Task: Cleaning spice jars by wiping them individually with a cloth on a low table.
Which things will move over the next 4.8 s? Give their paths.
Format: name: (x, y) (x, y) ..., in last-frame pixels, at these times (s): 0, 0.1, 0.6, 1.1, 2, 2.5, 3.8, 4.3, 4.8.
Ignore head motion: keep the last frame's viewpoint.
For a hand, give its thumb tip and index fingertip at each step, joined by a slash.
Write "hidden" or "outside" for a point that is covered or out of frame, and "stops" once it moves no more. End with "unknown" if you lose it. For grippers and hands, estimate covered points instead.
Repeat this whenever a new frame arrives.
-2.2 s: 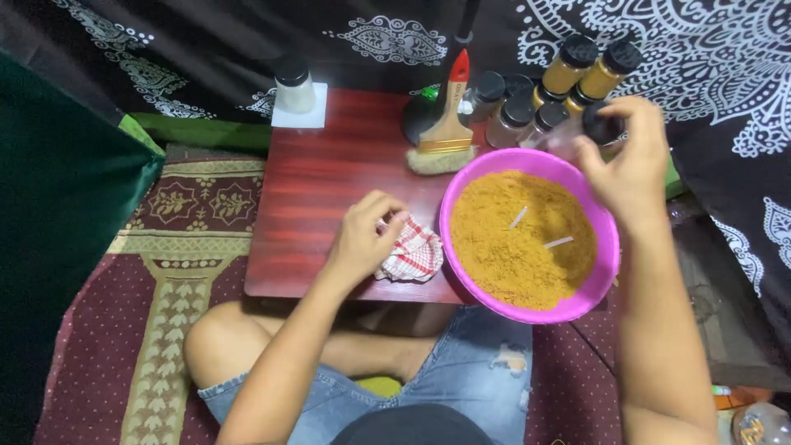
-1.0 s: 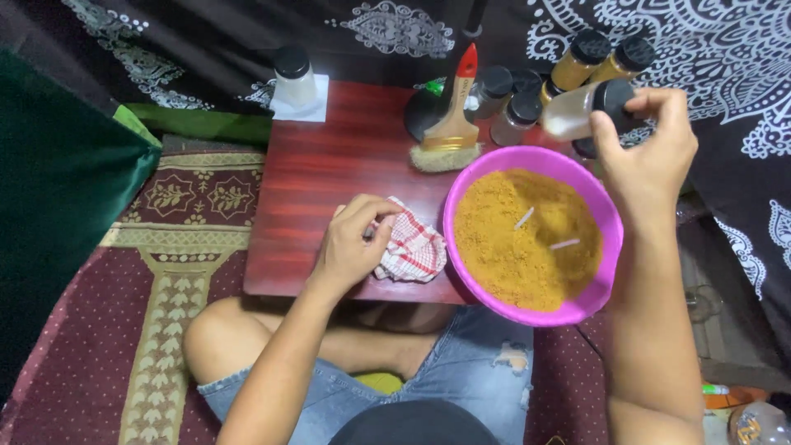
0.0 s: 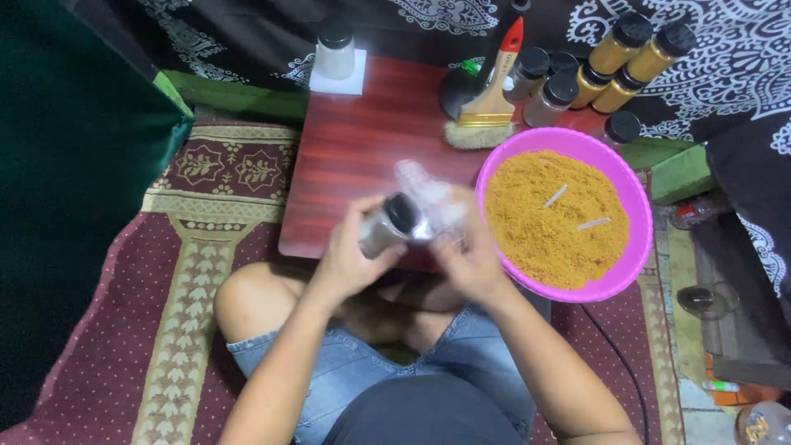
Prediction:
clear spice jar with black lid: (387, 226) (381, 246) (393, 254) (398, 244) (418, 231) (447, 243) (436, 264) (429, 266) (433, 271)
red and white checked cloth: (433, 204) (403, 227) (415, 235) (427, 239) (450, 232) (473, 221) (462, 261) (461, 253) (471, 267)
left hand: (407, 253)/(383, 197) (425, 266)/(385, 205) (421, 275)/(401, 217) (422, 267)/(396, 218) (404, 247)/(396, 192) (444, 268)/(441, 219) (399, 304)/(429, 224) (425, 288)/(426, 239) (424, 298)/(428, 239)
right hand: (436, 237)/(445, 195) (404, 260)/(390, 217) (413, 266)/(411, 222) (438, 267)/(422, 240) (439, 251)/(447, 220) (479, 221)/(465, 210) (456, 287)/(458, 251) (463, 272)/(457, 233) (452, 301)/(463, 259)

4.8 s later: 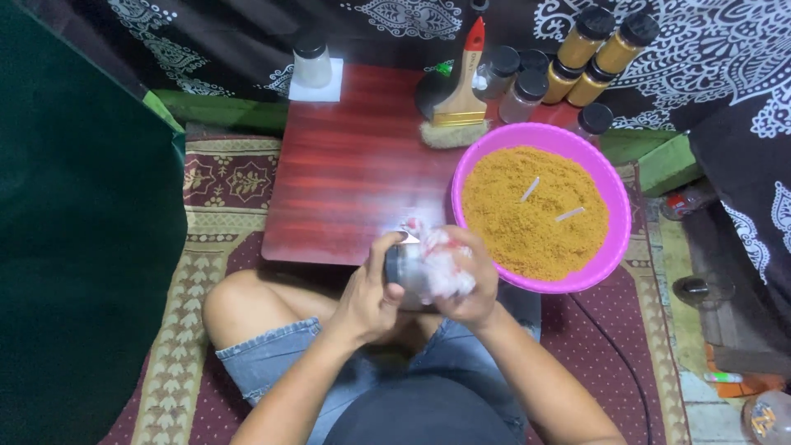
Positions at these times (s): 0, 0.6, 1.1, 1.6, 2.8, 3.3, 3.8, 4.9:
clear spice jar with black lid: (409, 268) (400, 253) (390, 242) (394, 243) (409, 253) (405, 255) (402, 255) (397, 265)
red and white checked cloth: (445, 262) (421, 239) (425, 242) (431, 239) (458, 254) (429, 282) (418, 246) (417, 268)
left hand: (397, 292)/(404, 237) (380, 228)/(390, 229) (366, 241)/(368, 229) (380, 242)/(371, 232) (371, 233)/(396, 237) (381, 232)/(404, 237) (383, 239)/(392, 242) (379, 237)/(399, 244)
right hand: (428, 296)/(438, 254) (420, 261)/(421, 220) (421, 254)/(425, 226) (417, 248)/(425, 219) (449, 259)/(444, 236) (434, 322)/(414, 266) (429, 259)/(404, 230) (400, 290)/(398, 275)

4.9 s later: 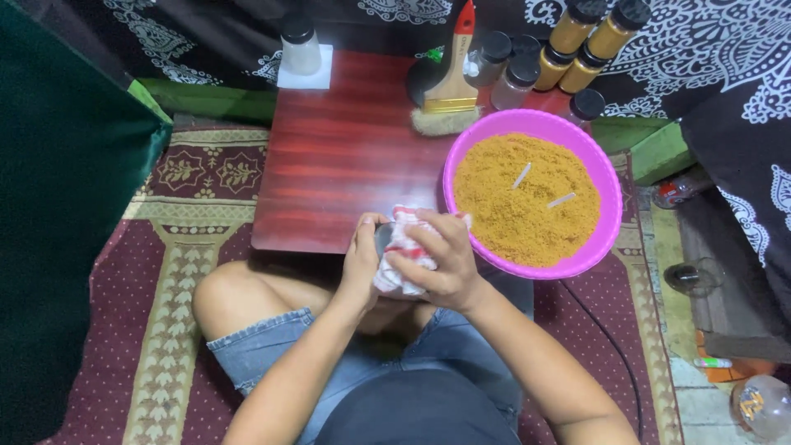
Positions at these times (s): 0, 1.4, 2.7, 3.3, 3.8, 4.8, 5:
clear spice jar with black lid: (388, 250) (393, 235) (407, 233) stops
red and white checked cloth: (408, 252) (430, 246) (434, 235) (447, 224) (451, 229) (454, 237) (457, 242)
left hand: (369, 222)/(390, 229) (372, 232)/(382, 210) (392, 230)/(401, 206) (422, 261)/(388, 218) (419, 258)/(392, 224) (393, 227)/(393, 211) (413, 249)/(395, 218)
right hand: (391, 274)/(389, 259) (400, 251)/(423, 208) (407, 263)/(434, 214) (417, 245)/(433, 206) (414, 245)/(433, 213) (422, 246)/(440, 222) (427, 252)/(442, 219)

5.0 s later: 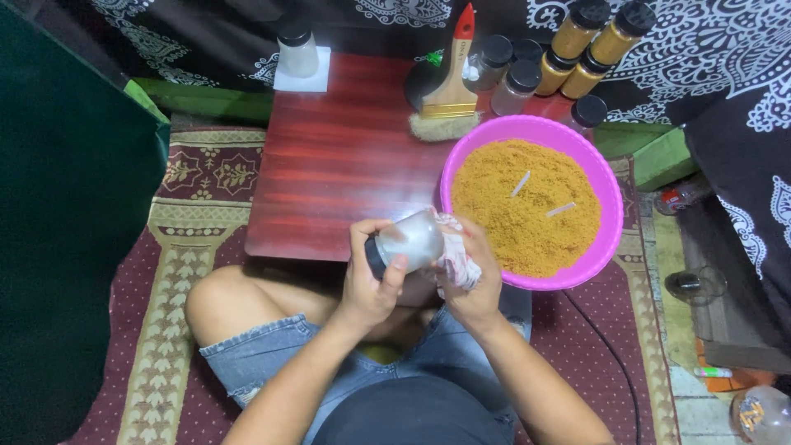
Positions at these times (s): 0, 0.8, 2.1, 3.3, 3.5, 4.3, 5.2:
clear spice jar with black lid: (404, 245) (391, 254) (380, 247) (382, 244) (380, 248) (400, 252) (383, 274)
red and white checked cloth: (454, 253) (444, 271) (421, 269) (421, 258) (420, 266) (428, 279) (411, 271)
left hand: (410, 260)/(392, 227) (380, 252)/(383, 236) (385, 265)/(361, 225) (358, 237)/(371, 233) (353, 234)/(372, 235) (417, 268)/(382, 207) (392, 278)/(377, 246)
right hand: (424, 264)/(439, 229) (405, 276)/(424, 251) (408, 277)/(416, 241) (409, 279)/(414, 237) (415, 278)/(416, 236) (425, 278)/(421, 252) (401, 287)/(386, 245)

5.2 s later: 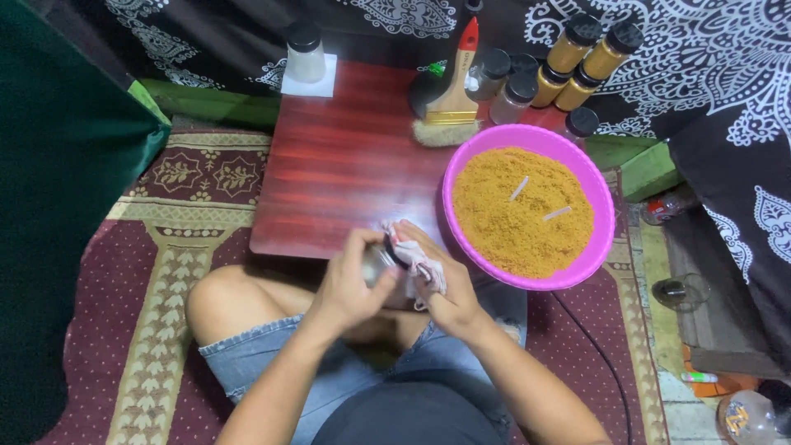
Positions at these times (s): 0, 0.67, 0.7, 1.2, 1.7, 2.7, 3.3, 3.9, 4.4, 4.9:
clear spice jar with black lid: (388, 266) (392, 269) (389, 266) (382, 254) (392, 263) (388, 248) (385, 245) (389, 256) (400, 265) (395, 260)
red and white checked cloth: (418, 262) (413, 252) (412, 252) (418, 264) (424, 228) (412, 237) (412, 233) (404, 245) (419, 242) (413, 251)
left hand: (398, 270)/(383, 240) (403, 273)/(384, 241) (400, 267)/(380, 238) (381, 242)/(380, 229) (401, 256)/(396, 236) (398, 260)/(387, 231) (390, 244)/(382, 217) (373, 242)/(377, 223) (400, 265)/(396, 242) (392, 252)/(388, 232)
right hand: (408, 277)/(393, 236) (404, 266)/(384, 230) (403, 265)/(383, 230) (425, 278)/(390, 239) (430, 210)/(467, 158) (416, 249)/(403, 218) (411, 257)/(404, 218) (407, 263)/(396, 227) (429, 252)/(403, 217) (419, 268)/(403, 225)

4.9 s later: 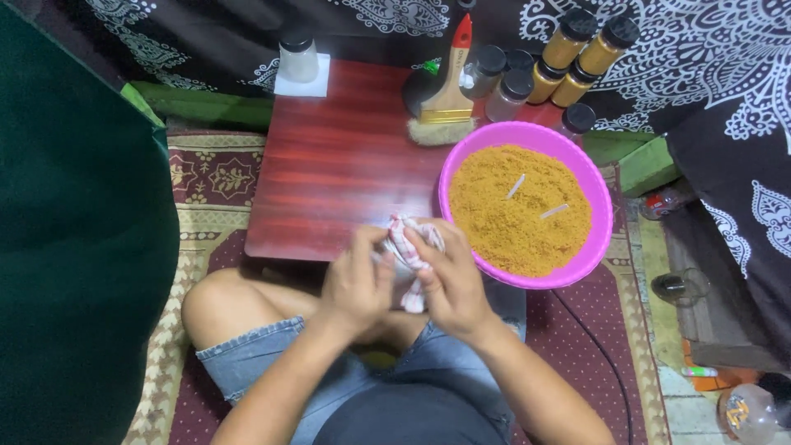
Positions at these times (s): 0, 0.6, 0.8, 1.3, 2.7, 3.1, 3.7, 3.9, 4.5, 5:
clear spice jar with black lid: (394, 263) (391, 249) (402, 260) (404, 243) (408, 258) (416, 266) (403, 253) (413, 243) (382, 259) (280, 149)
red and white checked cloth: (412, 253) (423, 258) (428, 249) (434, 237) (428, 292) (437, 299) (447, 250) (453, 233) (407, 236) (377, 199)
left hand: (391, 255)/(386, 235) (389, 253)/(389, 229) (423, 277)/(395, 236) (418, 266)/(397, 219) (407, 283)/(404, 222) (427, 289)/(419, 235) (409, 277)/(391, 230) (389, 252)/(401, 230) (397, 289)/(372, 228) (294, 166)/(252, 126)
right hand: (418, 271)/(401, 228) (428, 267)/(413, 228) (435, 251)/(410, 223) (437, 245)/(422, 215) (423, 243)/(409, 223) (443, 244)/(418, 250) (427, 280)/(435, 232) (449, 247)/(455, 205) (411, 226)/(391, 215) (367, 170)/(378, 164)

